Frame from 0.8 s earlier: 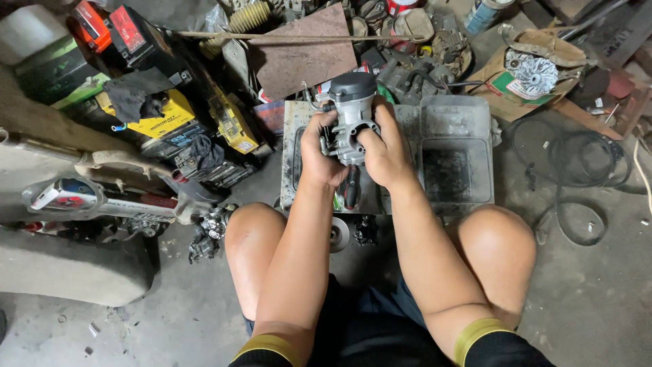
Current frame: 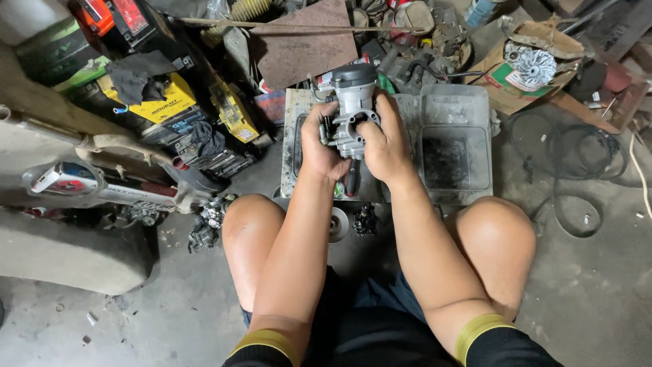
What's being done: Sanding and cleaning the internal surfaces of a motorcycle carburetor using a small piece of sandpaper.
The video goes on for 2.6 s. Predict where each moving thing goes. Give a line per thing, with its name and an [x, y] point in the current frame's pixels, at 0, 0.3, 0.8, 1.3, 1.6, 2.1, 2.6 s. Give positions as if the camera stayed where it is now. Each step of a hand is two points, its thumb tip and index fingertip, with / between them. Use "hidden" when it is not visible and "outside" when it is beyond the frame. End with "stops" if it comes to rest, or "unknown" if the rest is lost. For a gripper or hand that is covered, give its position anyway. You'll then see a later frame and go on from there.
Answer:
silver carburetor with black cap: [354, 112] [354, 110] [355, 112] [361, 109] [372, 104] [380, 104] [385, 107]
left hand: [329, 94]/[345, 101] [327, 92]/[343, 101] [332, 94]/[341, 103] [336, 98]/[341, 90] [329, 94]/[345, 77] [329, 94]/[357, 73] [329, 103]/[358, 79]
right hand: [356, 121]/[357, 92] [359, 121]/[358, 92] [359, 122]/[359, 91] [378, 116]/[363, 92] [379, 107]/[378, 81] [394, 107]/[389, 100] [392, 112]/[387, 91]

